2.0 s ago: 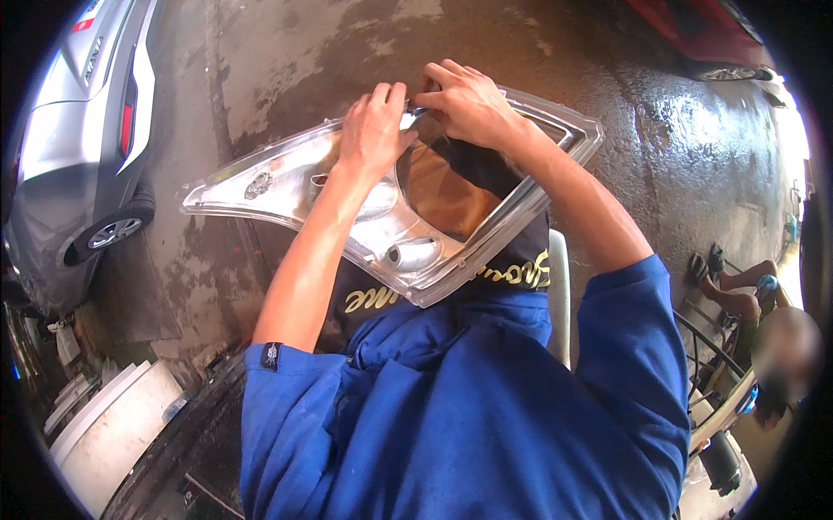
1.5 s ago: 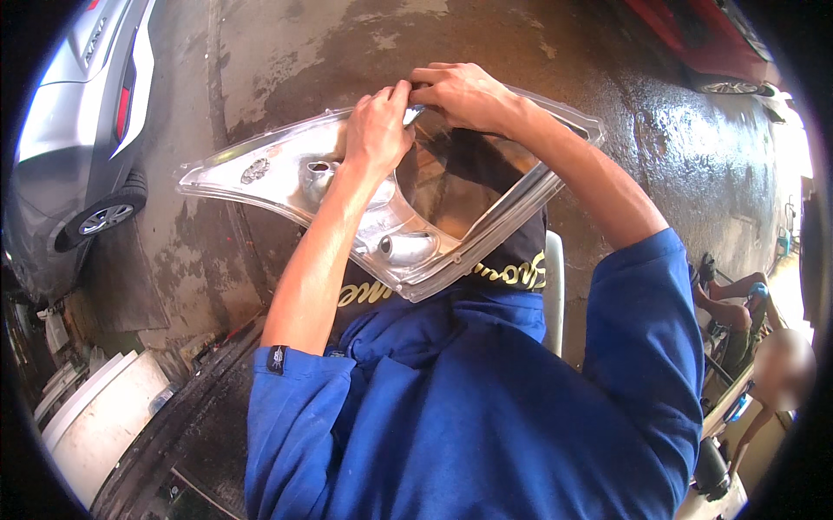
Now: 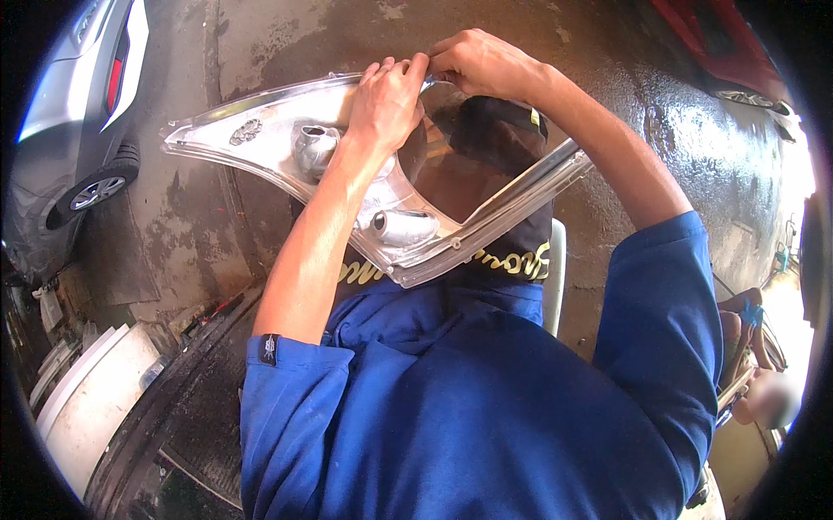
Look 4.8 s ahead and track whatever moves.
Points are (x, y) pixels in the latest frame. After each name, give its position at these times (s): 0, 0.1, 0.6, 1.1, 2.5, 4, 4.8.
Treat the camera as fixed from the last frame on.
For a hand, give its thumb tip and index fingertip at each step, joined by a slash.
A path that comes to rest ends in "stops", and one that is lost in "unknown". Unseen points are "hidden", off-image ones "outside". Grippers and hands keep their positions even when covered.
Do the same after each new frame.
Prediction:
clear headlight lens with chrome bezel: (405, 178) (405, 178) (405, 178) (404, 177) (395, 172) (398, 155) (386, 165)
left hand: (412, 96)/(417, 67) (413, 97)/(418, 69) (420, 101)/(423, 75) (418, 100)/(424, 72) (410, 104)/(415, 76) (386, 119)/(416, 52) (386, 107)/(417, 52)
right hand: (453, 81)/(432, 74) (450, 81)/(431, 73) (456, 82)/(435, 76) (456, 84)/(438, 78) (494, 92)/(479, 76) (398, 96)/(393, 106) (404, 84)/(397, 86)

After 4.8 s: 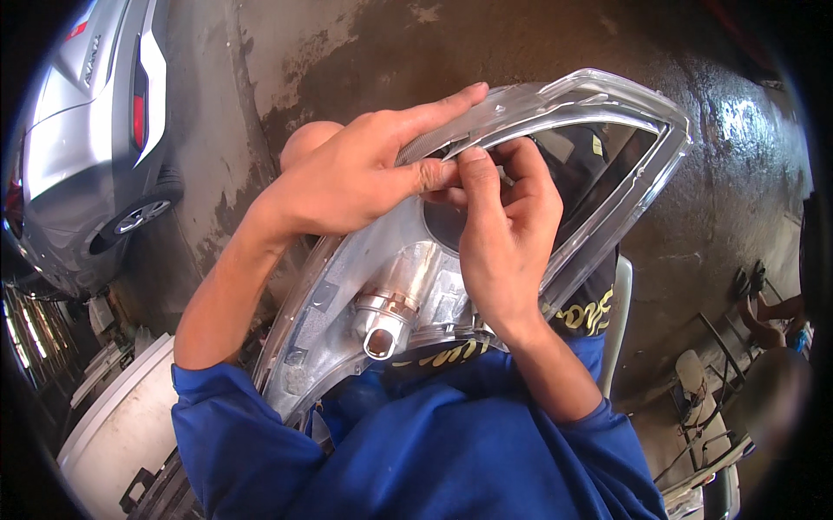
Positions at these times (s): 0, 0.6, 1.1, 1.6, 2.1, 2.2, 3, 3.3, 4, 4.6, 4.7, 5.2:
clear headlight lens with chrome bezel: (456, 250) (458, 252) (460, 254) (456, 257) (453, 266) (453, 268) (439, 272) stops
left hand: (450, 174)/(479, 91) (431, 188)/(474, 95) (408, 159)/(452, 99) (413, 155)/(450, 104) (403, 159)/(438, 103) (403, 163)/(433, 107) (387, 182)/(419, 115) (385, 184)/(416, 117) (382, 180)/(406, 118) (395, 183)/(401, 136) (397, 187)/(400, 145) (380, 186)/(394, 149)
right hand: (472, 148)/(460, 145) (473, 142)/(459, 137) (478, 138)/(470, 137) (476, 128)/(468, 128) (469, 129)/(458, 132) (464, 133)/(452, 133) (444, 142)/(435, 148) (442, 142)/(432, 145) (438, 138)/(427, 143) (434, 170)/(428, 172) (433, 176)/(427, 177) (431, 187)/(428, 179)

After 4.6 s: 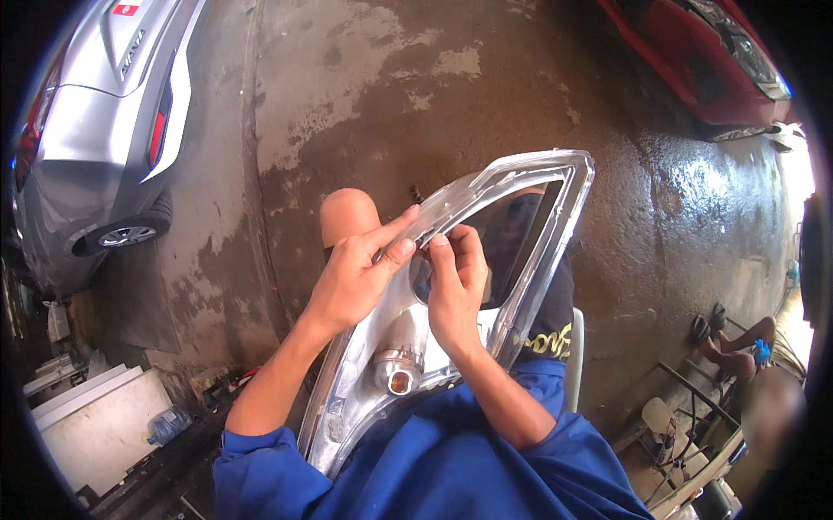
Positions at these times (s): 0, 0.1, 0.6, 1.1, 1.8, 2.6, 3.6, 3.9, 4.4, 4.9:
left hand: (411, 240)/(414, 208) (409, 244)/(410, 215) (398, 242)/(405, 217) (407, 250)/(422, 206) (399, 247)/(417, 201) (398, 252)/(421, 202) (402, 257)/(413, 205) (391, 237)/(398, 211) (385, 242)/(389, 216) (392, 240)/(394, 212)
right hand: (438, 234)/(431, 236) (436, 238)/(430, 240) (436, 245)/(432, 240) (435, 234)/(430, 228) (429, 229)/(428, 222) (439, 225)/(438, 212) (434, 235)/(432, 219) (403, 243)/(416, 229) (395, 249)/(402, 232) (406, 241)/(410, 228)

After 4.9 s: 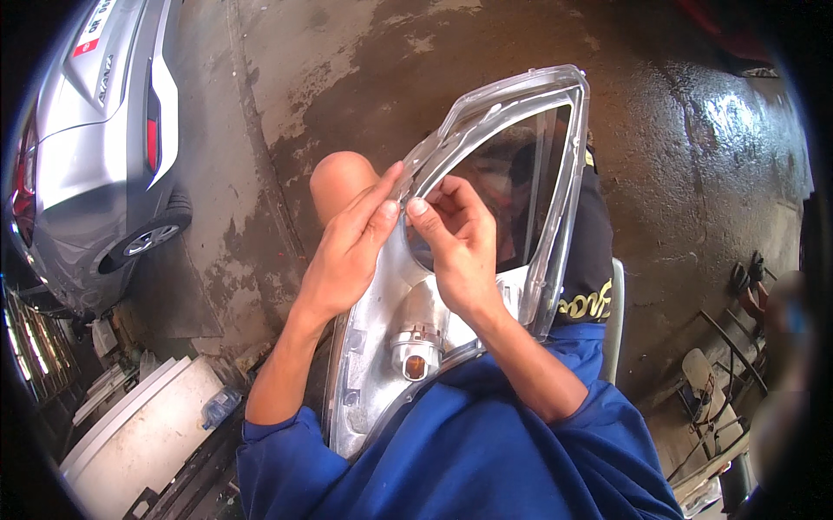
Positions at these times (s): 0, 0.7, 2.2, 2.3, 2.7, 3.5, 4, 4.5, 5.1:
clear headlight lens with chrome bezel: (442, 273) (455, 274) (457, 259) (457, 258) stops
left hand: (393, 203)/(396, 168) (386, 202)/(406, 169) (411, 242)/(417, 200) (410, 240)/(416, 199) (409, 237)/(417, 197) (415, 232)/(421, 196) stops
right hand: (410, 201)/(415, 185) (401, 223)/(426, 186) (431, 278)/(449, 212) (430, 276)/(449, 210) (433, 269)/(455, 207) (441, 271)/(462, 198) (439, 264)/(467, 193) (438, 266)/(472, 191) (440, 261)/(470, 199)

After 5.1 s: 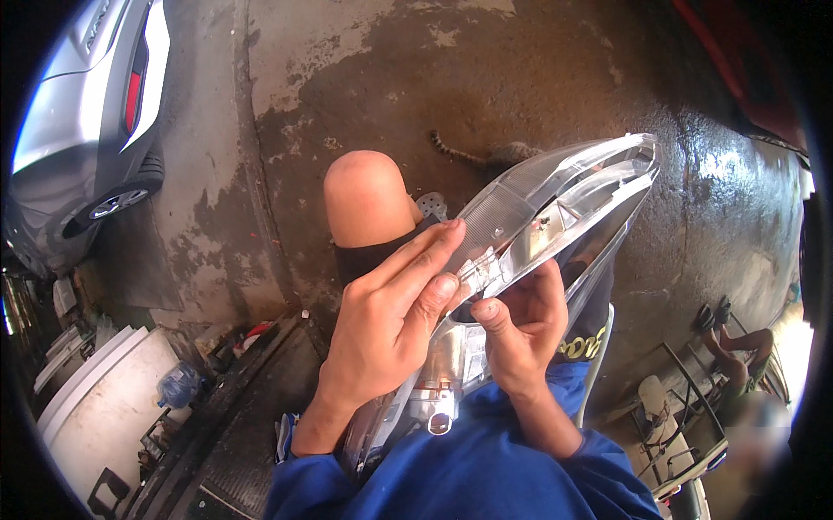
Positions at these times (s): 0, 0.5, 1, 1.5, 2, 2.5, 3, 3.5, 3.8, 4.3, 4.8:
clear headlight lens with chrome bezel: (492, 299) (490, 303) (490, 300) (493, 299) (493, 289) (473, 309) (477, 310) (473, 302) (476, 303) (477, 298) (471, 295)
left hand: (451, 275)/(457, 228) (457, 276)/(464, 225) (458, 280)/(465, 223) (455, 281)/(462, 229) (438, 275)/(441, 231) (402, 271)/(399, 201) (388, 242)/(401, 200) (382, 243)/(389, 218) stops
right hand: (473, 307)/(507, 240) (481, 299)/(517, 243) (488, 305)/(518, 234) (480, 307)/(510, 247) (453, 308)/(482, 237) (577, 192)/(602, 174) (575, 199)/(594, 181) (581, 194)/(607, 166) (578, 190)/(602, 166) (457, 241)/(465, 215) (429, 226)/(427, 207)

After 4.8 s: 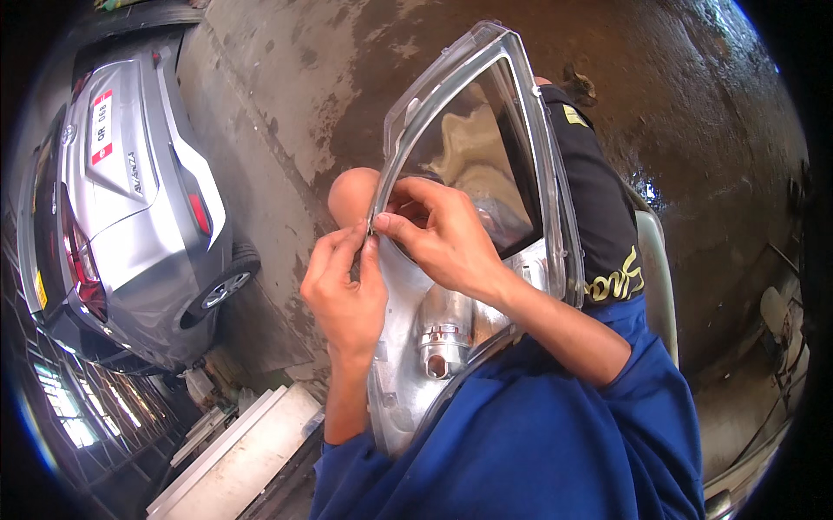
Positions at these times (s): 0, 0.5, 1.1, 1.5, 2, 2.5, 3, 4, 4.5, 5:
clear headlight lens with chrome bezel: (458, 260) (454, 261) (442, 273) (441, 281) (452, 270) (455, 260) (467, 255) stops
left hand: (368, 241)/(361, 222) (373, 240)/(369, 235) (381, 246)/(376, 238) (384, 244)/(377, 235) (382, 214)/(373, 209) (363, 212)/(355, 207) (369, 212)/(362, 204) (371, 204)/(358, 188) stops
right hand: (380, 219)/(385, 205) (385, 217)/(389, 202) (397, 213)/(396, 194) (402, 200)/(399, 187) (400, 179)/(398, 179) (385, 226)/(397, 214) (387, 226)/(402, 206) (399, 220)/(401, 209) stops

